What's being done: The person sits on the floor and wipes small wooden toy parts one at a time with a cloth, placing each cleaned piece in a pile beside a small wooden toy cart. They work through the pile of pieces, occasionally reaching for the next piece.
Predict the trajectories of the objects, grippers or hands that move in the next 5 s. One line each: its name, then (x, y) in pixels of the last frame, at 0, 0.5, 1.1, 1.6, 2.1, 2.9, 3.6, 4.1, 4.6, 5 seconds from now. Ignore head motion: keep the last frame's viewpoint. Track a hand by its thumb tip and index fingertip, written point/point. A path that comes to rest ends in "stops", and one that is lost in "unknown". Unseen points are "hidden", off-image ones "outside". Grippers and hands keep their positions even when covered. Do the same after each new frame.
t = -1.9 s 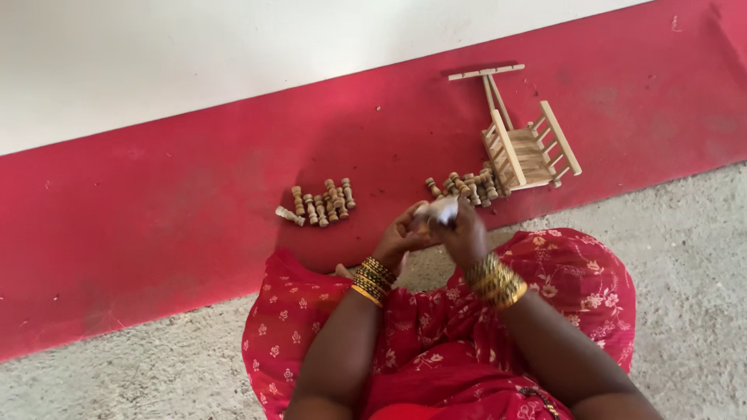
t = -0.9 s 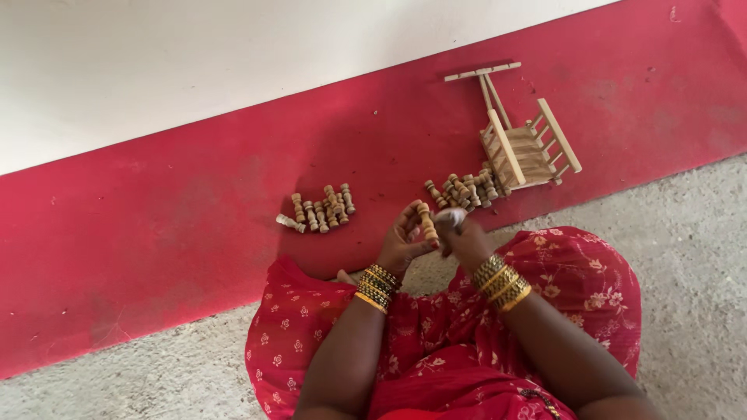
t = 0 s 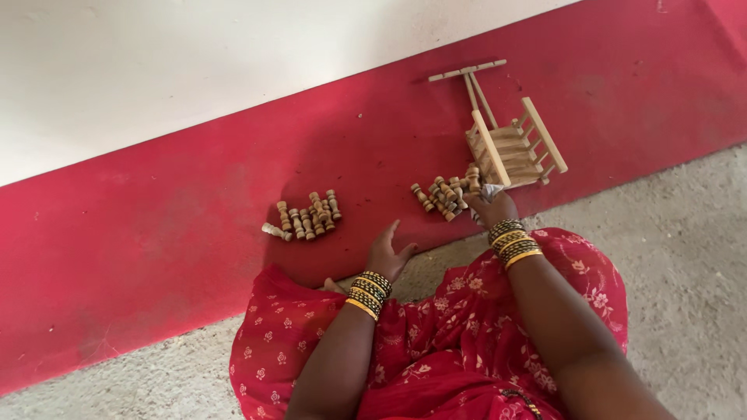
small white cloth: (487, 195) (486, 192) (501, 199) (503, 195) (391, 221) (384, 237) (407, 231) (410, 220) (408, 247) (411, 227)
turned wooden spindle: (317, 205) (317, 205) (321, 200) (324, 195) (376, 234) (386, 227) (382, 239) (393, 252) (405, 240) (399, 235)
left hand: (417, 245)/(396, 219) (390, 233)/(364, 210) (343, 223)/(313, 185) (352, 186)/(339, 198) (369, 216)/(391, 219) (371, 217)/(394, 210) (428, 262)/(375, 198) (429, 265)/(381, 200) (362, 232)/(406, 223) (356, 231)/(397, 232)
right hand: (465, 196)/(477, 199) (472, 189)/(478, 186) (493, 192)/(499, 192) (497, 194)/(499, 201) (388, 236)/(386, 224) (392, 229)/(397, 231) (408, 234)/(407, 227) (414, 227)/(413, 225) (408, 252)/(408, 237) (408, 229)/(403, 233)

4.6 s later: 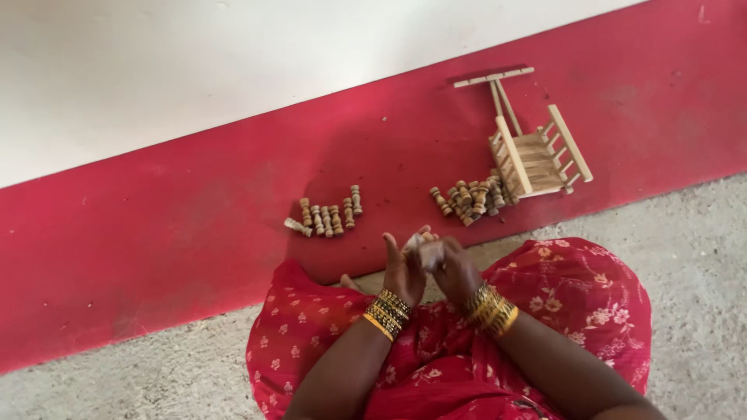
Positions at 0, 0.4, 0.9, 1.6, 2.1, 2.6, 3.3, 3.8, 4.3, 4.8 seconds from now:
small white cloth: (427, 251) (431, 231) (466, 208) (461, 210) (457, 210) (443, 206) (444, 206) (426, 228) (439, 212) (440, 222)
turned wooden spindle: (424, 241) (421, 235) (435, 213) stops
turned wooden spindle: (356, 199) (356, 199) (356, 199) (355, 208) (371, 229) (387, 226) (398, 235) (398, 233) (386, 246) (391, 245)
left hand: (382, 234)/(426, 228) (376, 233)/(417, 236) (417, 206)/(403, 206) (351, 222)/(347, 191) (375, 231)/(382, 219) (430, 236)/(435, 222) (408, 209)/(427, 198) (413, 217)/(422, 200) (455, 254)/(396, 192) (471, 273)/(415, 210)
right hand: (427, 256)/(427, 241) (428, 233)/(422, 237) (457, 210)/(459, 205) (452, 213)/(450, 215) (449, 214)/(450, 218) (437, 215)/(441, 211) (437, 218)/(443, 214) (429, 225)/(432, 220) (437, 218)/(437, 218) (441, 234)/(445, 235)

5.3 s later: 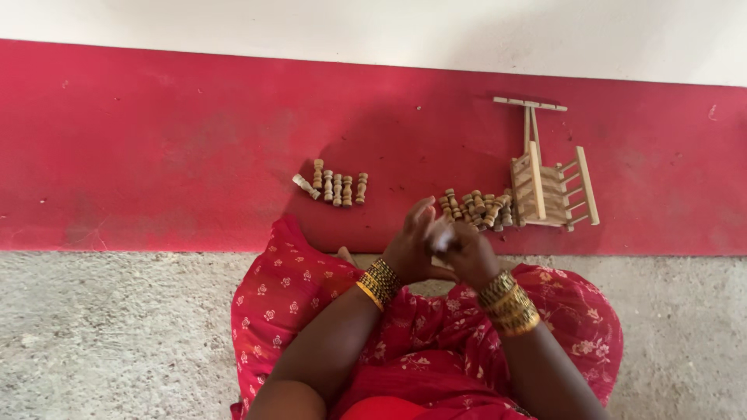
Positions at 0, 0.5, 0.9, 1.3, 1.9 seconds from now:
small white cloth: (440, 234) (445, 218) (423, 234) (439, 235) (508, 228)
turned wooden spindle: (423, 229) (420, 230) (405, 236) (407, 237) (491, 224)
left hand: (457, 279)/(427, 211) (402, 224)/(392, 194) (373, 211)/(402, 206) (369, 210)/(402, 206) (388, 232)/(388, 227)
right hand: (437, 240)/(437, 237) (428, 228)/(431, 227) (420, 234)/(420, 230) (433, 235)/(437, 228) (500, 225)/(497, 232)

